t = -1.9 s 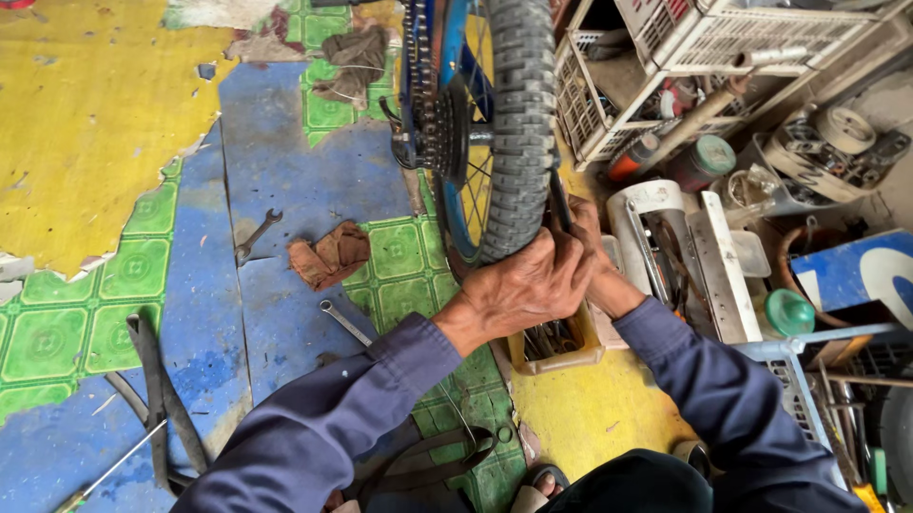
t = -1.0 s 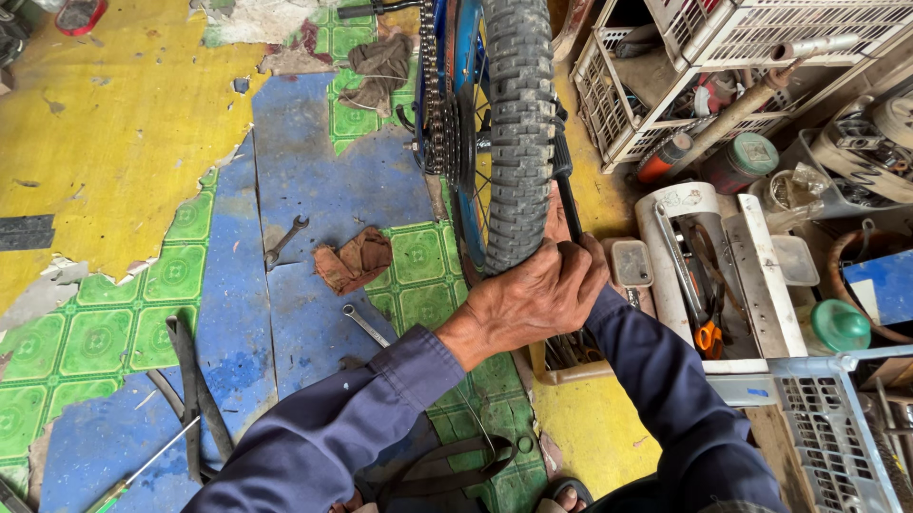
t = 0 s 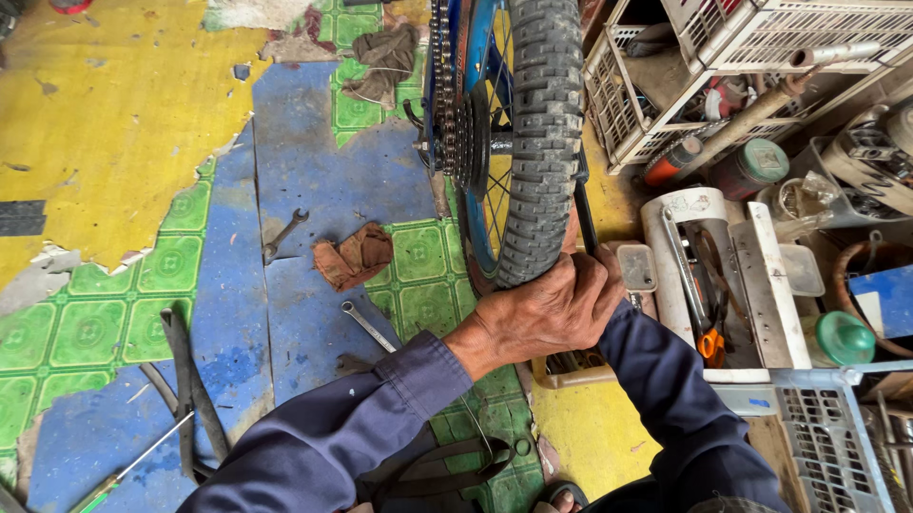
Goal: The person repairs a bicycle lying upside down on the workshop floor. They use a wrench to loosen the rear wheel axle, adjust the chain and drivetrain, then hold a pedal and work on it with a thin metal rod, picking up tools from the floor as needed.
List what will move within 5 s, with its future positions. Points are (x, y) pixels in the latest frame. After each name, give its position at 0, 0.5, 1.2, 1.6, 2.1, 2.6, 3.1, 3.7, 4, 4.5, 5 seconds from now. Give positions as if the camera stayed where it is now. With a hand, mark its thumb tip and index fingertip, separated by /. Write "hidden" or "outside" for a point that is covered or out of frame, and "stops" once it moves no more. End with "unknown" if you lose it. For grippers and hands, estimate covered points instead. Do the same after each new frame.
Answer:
blue bicycle: (514, 140) (518, 143) (511, 147) (506, 137) (503, 128) (502, 137) (507, 146) (486, 140) stops
silver combination wrench: hidden hidden hidden hidden hidden hidden hidden hidden (415, 255) (402, 214) (394, 236)
left hand: (590, 280)/(589, 254) (592, 283)/(586, 255) (592, 281)/(591, 253) (595, 286)/(591, 263) (590, 281)/(589, 256) (590, 281)/(592, 251) (595, 283)/(593, 250) (493, 268)/(486, 228) (380, 179)/(364, 171) (405, 154)/(413, 147) (411, 146)/(419, 154)
right hand: (572, 215)/(595, 215) (571, 251)/(571, 233) (595, 190)/(568, 226) (564, 187)/(552, 202) (552, 184)/(555, 184) (553, 193)/(574, 180) (530, 247)/(550, 190) (500, 311)/(502, 305) (419, 296)/(416, 270) (396, 271)/(402, 227) (538, 222)/(598, 132)

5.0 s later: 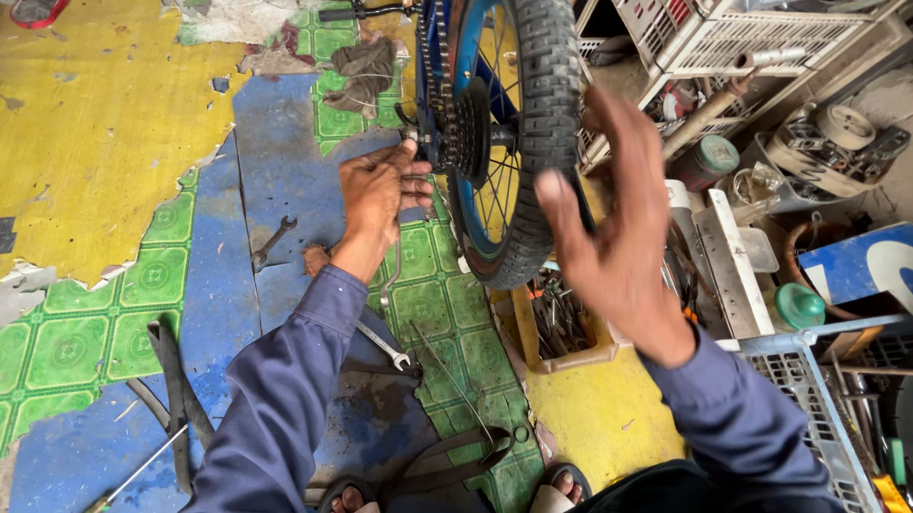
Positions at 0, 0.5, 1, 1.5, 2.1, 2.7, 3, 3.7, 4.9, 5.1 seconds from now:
silver combination wrench: (397, 228) (402, 223) (412, 221) (411, 218) (408, 183) (377, 208) (366, 292) (354, 354) (369, 348) (369, 348)
left hand: (411, 142)/(417, 150) (419, 143)/(423, 150) (420, 145)/(428, 164) (416, 144)/(413, 176) (419, 152)/(419, 166) (381, 176)/(375, 189) (381, 248)/(376, 249) (371, 330)/(361, 326) outside outside
right hand: (550, 187)/(598, 107) (521, 139)/(597, 61) (524, 131)/(595, 60) (524, 124)/(587, 58) (529, 128)/(587, 61) (506, 355)/(506, 317) (485, 360)/(481, 334) (469, 460)/(457, 427) outside outside

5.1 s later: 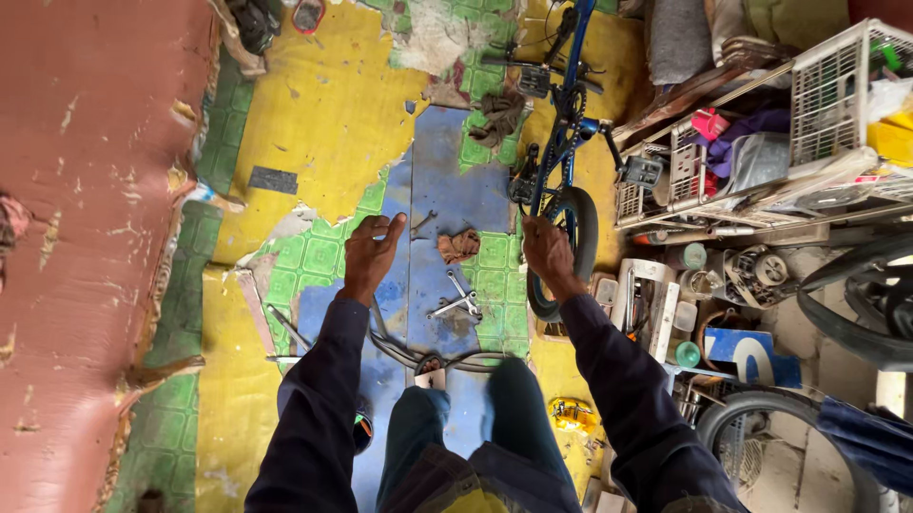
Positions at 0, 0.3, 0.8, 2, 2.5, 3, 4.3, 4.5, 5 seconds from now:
blue bicycle: (559, 150) (559, 150) (559, 150) (559, 150) (559, 150) (547, 194) (556, 196) (561, 181) (556, 178)
left hand: (403, 221)/(389, 227) (420, 183)/(401, 187) (490, 71)/(465, 68) (490, 110)/(491, 102) (479, 173)/(485, 169) (492, 203)/(501, 203) (529, 132)/(541, 122) (532, 100)/(545, 81) (520, 139)/(523, 127)
right hand: (524, 217)/(524, 220) (520, 189)/(517, 194) (528, 86)/(522, 107) (502, 144)/(498, 160) (487, 258)/(484, 263) (544, 322)/(555, 343) (539, 332)/(551, 346) (537, 329)/(540, 343) (522, 234)/(532, 234)

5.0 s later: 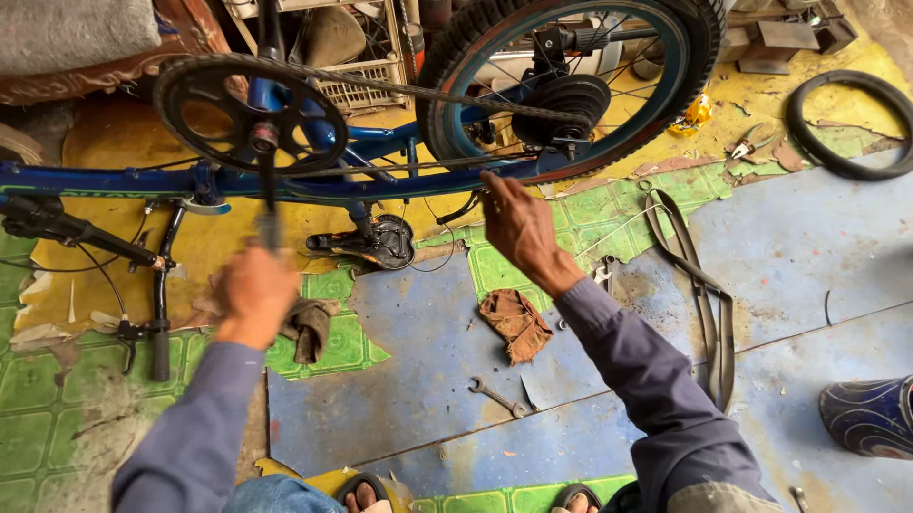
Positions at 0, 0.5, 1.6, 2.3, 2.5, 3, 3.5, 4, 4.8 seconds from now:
left hand: (286, 253)/(260, 255) (412, 186)/(416, 196) (121, 114)/(162, 108) (403, 194)/(418, 191) (363, 246)/(365, 239) (154, 127)/(196, 114) (161, 225)/(181, 220) (269, 237)/(278, 234) (103, 213)/(126, 206)

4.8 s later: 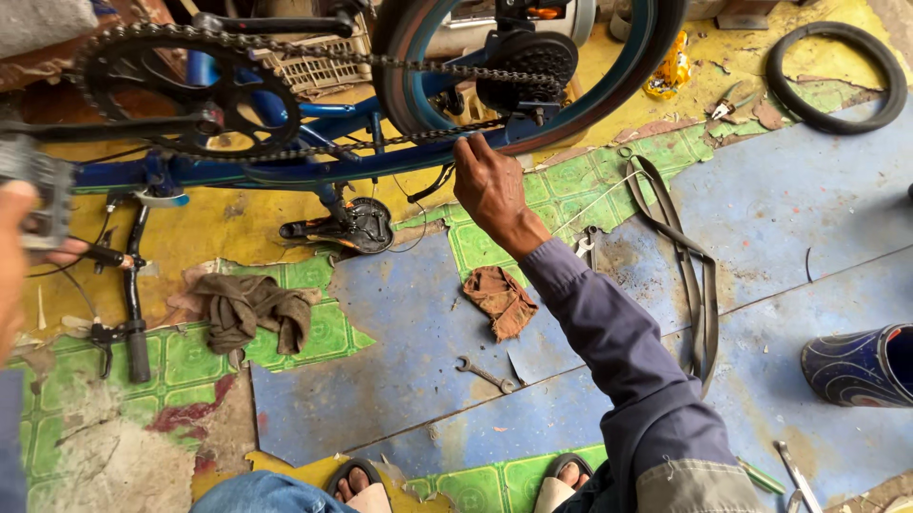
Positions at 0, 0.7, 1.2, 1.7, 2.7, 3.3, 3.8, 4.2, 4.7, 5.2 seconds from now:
left hand: (41, 210)/(69, 202) (96, 192)/(119, 183) (128, 161)/(156, 156) (154, 102)/(184, 94) (56, 149)/(101, 140) (242, 236)/(239, 242) (275, 235)/(272, 234) (272, 236)/(266, 236) (275, 237)/(268, 239) (279, 237)/(272, 239)
right hand: (461, 159)/(463, 156) (462, 162)/(460, 154) (461, 161)/(459, 151) (463, 156)/(460, 150) (462, 158)/(460, 151) (462, 154)/(462, 151) (463, 158)/(460, 141) (467, 174)/(465, 130) stops

